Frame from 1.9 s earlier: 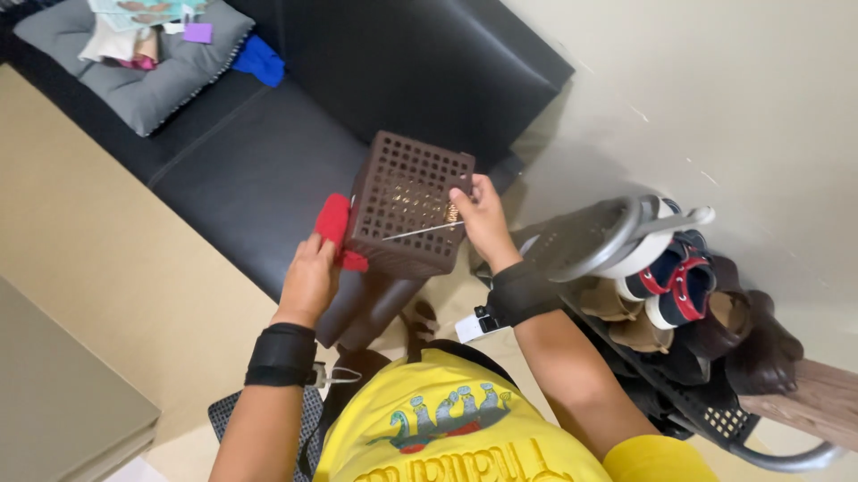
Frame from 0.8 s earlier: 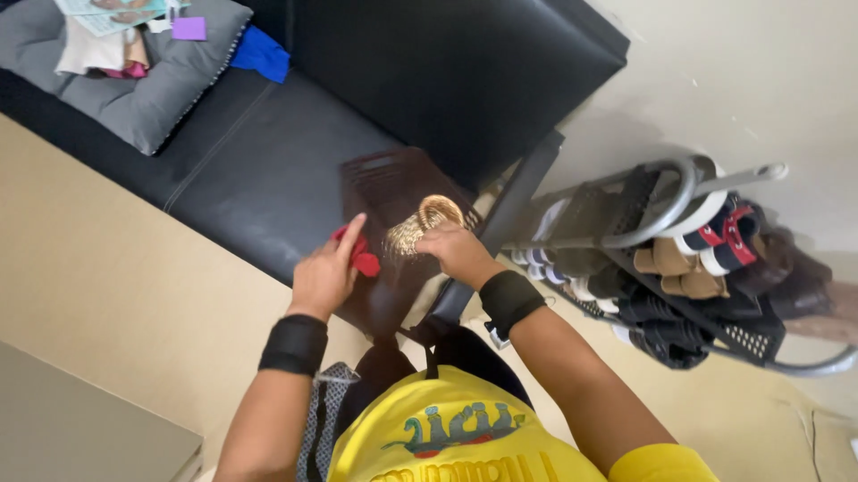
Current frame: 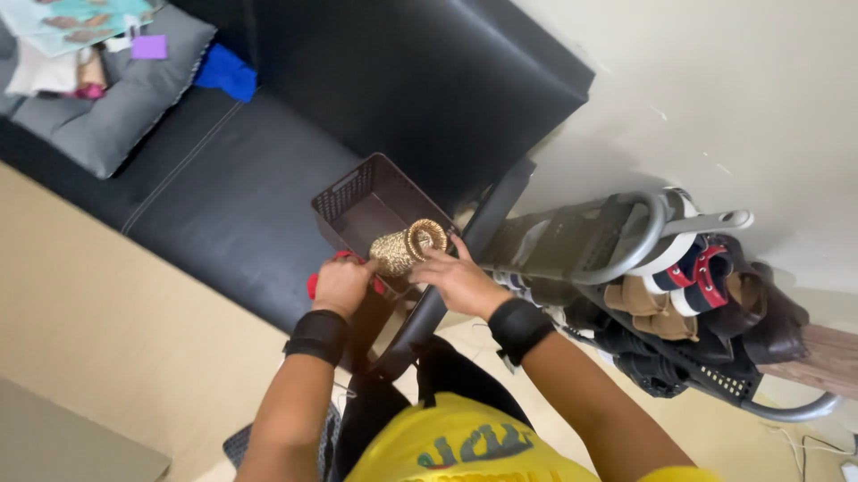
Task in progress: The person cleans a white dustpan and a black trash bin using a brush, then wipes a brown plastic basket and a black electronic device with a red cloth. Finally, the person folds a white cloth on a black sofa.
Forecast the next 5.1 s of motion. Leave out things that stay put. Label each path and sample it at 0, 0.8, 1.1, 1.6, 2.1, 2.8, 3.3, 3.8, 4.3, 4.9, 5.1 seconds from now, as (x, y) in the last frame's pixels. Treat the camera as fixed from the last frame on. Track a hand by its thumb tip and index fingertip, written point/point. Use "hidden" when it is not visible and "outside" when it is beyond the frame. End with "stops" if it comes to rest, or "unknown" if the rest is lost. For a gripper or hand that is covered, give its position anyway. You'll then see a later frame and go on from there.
brown plastic basket: (383, 222) (394, 201) (373, 203) (448, 205) stops
woven wicker vase: (406, 248) (420, 220) (390, 229) (461, 220) stops
red cloth: (322, 278) (354, 241) (323, 242) (321, 233) (330, 224) (327, 398) (197, 466) outside outside outside outside
left hand: (362, 273)/(373, 267) (392, 235)/(393, 229) (355, 229)/(354, 228) (350, 226)/(349, 224) (344, 223)/(351, 208) (318, 397)/(314, 374) outside/(200, 467) outside outside outside outside
right hand: (439, 282)/(414, 282) (462, 248)/(447, 242) (459, 250)/(443, 245) (453, 243)/(437, 237) (446, 245)/(430, 236) (474, 291)/(480, 290) (381, 323)/(387, 313) (274, 267)/(275, 259) (119, 234)/(119, 223) outside outside

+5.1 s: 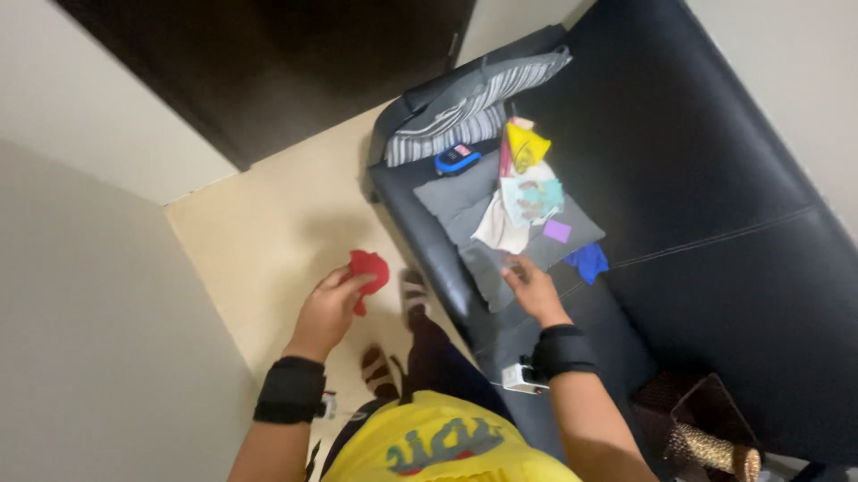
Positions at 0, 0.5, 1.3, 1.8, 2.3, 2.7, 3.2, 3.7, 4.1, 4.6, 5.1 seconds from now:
red cloth: (367, 274) (354, 220) (371, 193) (374, 184) (439, 146) (430, 174) (505, 214) (587, 320) (663, 410) (688, 462) outside
black and blue electronic device: (456, 159) (456, 159) hidden hidden (448, 196) (452, 186) (508, 243) (615, 328) (704, 432) (715, 481) outside
left hand: (358, 294)/(372, 275) (340, 241)/(357, 224) (347, 209)/(369, 202) (350, 200)/(373, 191) (418, 175)/(437, 164) (428, 202)/(438, 158) (489, 253)/(511, 213) (584, 325)/(602, 291) (658, 397)/(671, 375) (678, 448)/(674, 414) outside/(712, 450)
right hand: (504, 273)/(508, 260) (459, 200)/(471, 197) (459, 203)/(464, 196) (449, 217)/(457, 215) (434, 196)/(447, 182) (448, 204)/(457, 173) (499, 264)/(510, 226) (619, 362)/(631, 329) (695, 467)/(718, 412) outside/(713, 447) outside

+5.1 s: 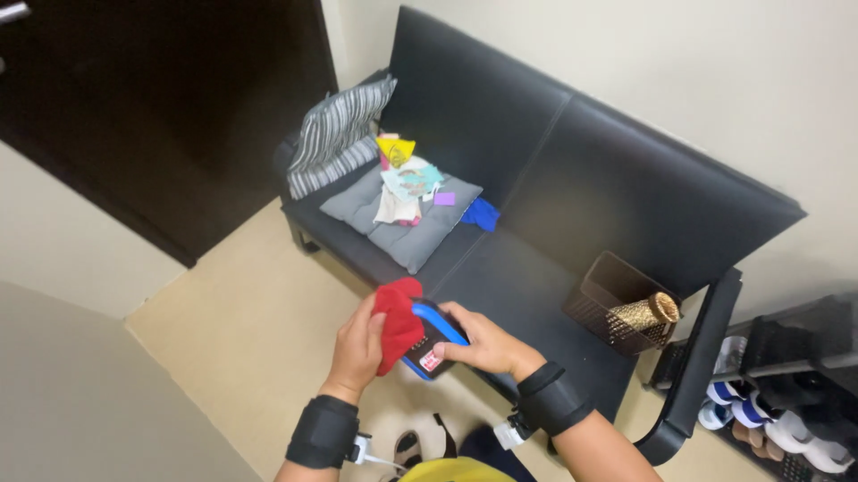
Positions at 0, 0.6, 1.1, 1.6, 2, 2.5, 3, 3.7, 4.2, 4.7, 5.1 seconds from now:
red cloth: (395, 321) (472, 334) (476, 357) (479, 441) (417, 408) (396, 373) (412, 313) (462, 333) (478, 305) (467, 299) (403, 314)
black and blue electronic device: (432, 340) (502, 318) (544, 340) (485, 389) (437, 372) (406, 340) (443, 348) (545, 297) (535, 290) (538, 281) (551, 299)
left hand: (381, 313)/(382, 292) (468, 354)/(462, 323) (473, 408)/(495, 389) (482, 441)/(465, 389) (399, 383)/(394, 347) (389, 347)/(367, 310) (409, 340)/(427, 316) (450, 351)/(472, 347) (467, 325)/(486, 317) (458, 321)/(474, 310) (395, 332)/(411, 318)
right hand: (432, 353)/(426, 314) (501, 339)/(517, 299) (565, 341)/(581, 319) (503, 411)/(508, 356) (465, 376)/(470, 336) (437, 349)/(435, 329) (436, 371)/(447, 337) (541, 314)/(561, 295) (540, 308)/(550, 287) (532, 313)/(527, 290) (509, 297)/(505, 281)

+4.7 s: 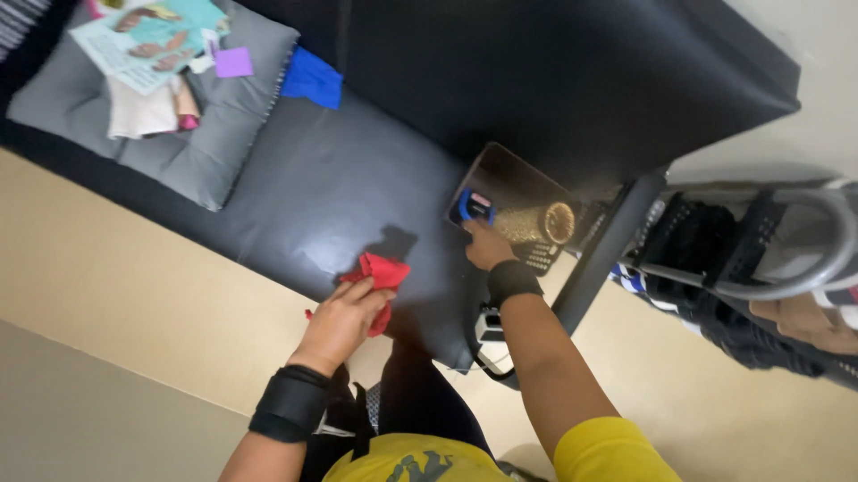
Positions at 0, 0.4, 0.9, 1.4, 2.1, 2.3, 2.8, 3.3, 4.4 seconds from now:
red cloth: (379, 280) (328, 292) (212, 328) (172, 315) (124, 266) (116, 247) (122, 224) (88, 164) (97, 144)
black and blue electronic device: (475, 208) (503, 188) stops
white cloth: (141, 110) (141, 110) (141, 110) (141, 110) (141, 110) (141, 110) (141, 110) outside outside
left hand: (372, 310)/(391, 291) (293, 350)/(310, 328) (109, 414)/(119, 398) (19, 376)/(24, 339) outside outside outside outside outside
right hand: (472, 246)/(464, 220) (440, 244)/(434, 224) (295, 290)/(317, 304) (215, 242)/(226, 237) (138, 147)/(125, 133) (152, 124)/(143, 104) (126, 115)/(113, 98) (85, 106)/(45, 73) outside

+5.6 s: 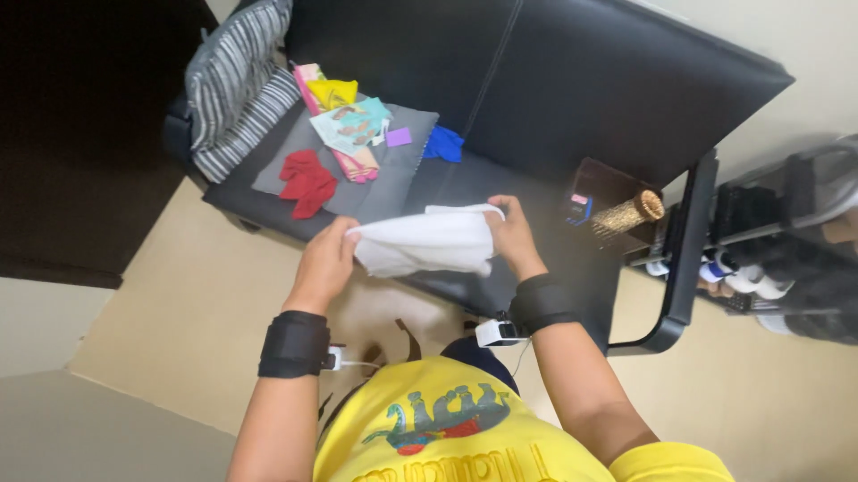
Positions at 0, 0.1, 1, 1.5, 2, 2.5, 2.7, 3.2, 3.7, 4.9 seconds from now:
white cloth: (425, 242) (437, 244) (459, 242) (463, 251) (470, 239) (467, 249) (465, 256) (457, 284) (475, 274) (485, 293)
left hand: (356, 237)/(355, 226) (367, 233)/(367, 224) (416, 254)/(430, 227) (430, 247)/(432, 234) (425, 251)/(419, 233) (413, 258)/(417, 253) (410, 268)/(432, 253) (440, 274)/(463, 244) (464, 302)/(487, 266) (504, 307)/(495, 270)
right hand: (487, 212)/(489, 203) (507, 219)/(510, 202) (535, 252)/(527, 211) (551, 232)/(540, 228) (567, 239)/(561, 220) (558, 257)/(553, 250) (557, 275)/(555, 272) (492, 362)/(491, 355) (516, 308)/(477, 304) (513, 289)/(505, 282)

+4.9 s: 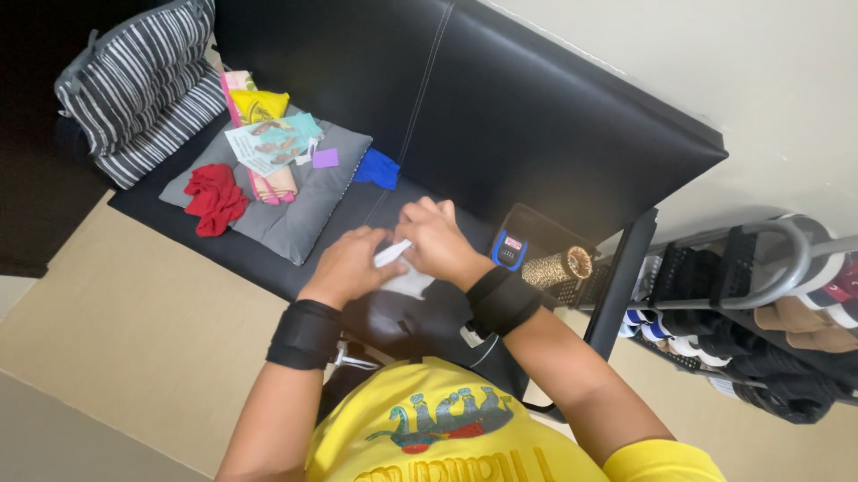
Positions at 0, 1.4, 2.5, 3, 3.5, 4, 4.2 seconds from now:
white cloth: (402, 268) (435, 245) (402, 218) (386, 210) (395, 217) (473, 195) (464, 203)
left hand: (398, 267)/(389, 234) (429, 274)/(445, 255) (384, 205)/(365, 182) (391, 219)/(382, 168) (399, 222)/(395, 181) (378, 223)/(380, 199) (380, 219)/(381, 202)
right hand: (407, 251)/(399, 244) (435, 263)/(427, 215) (415, 222)/(416, 203) (394, 223)/(399, 199) (404, 222)/(408, 205) (491, 204)/(485, 201) (482, 225)/(467, 216)

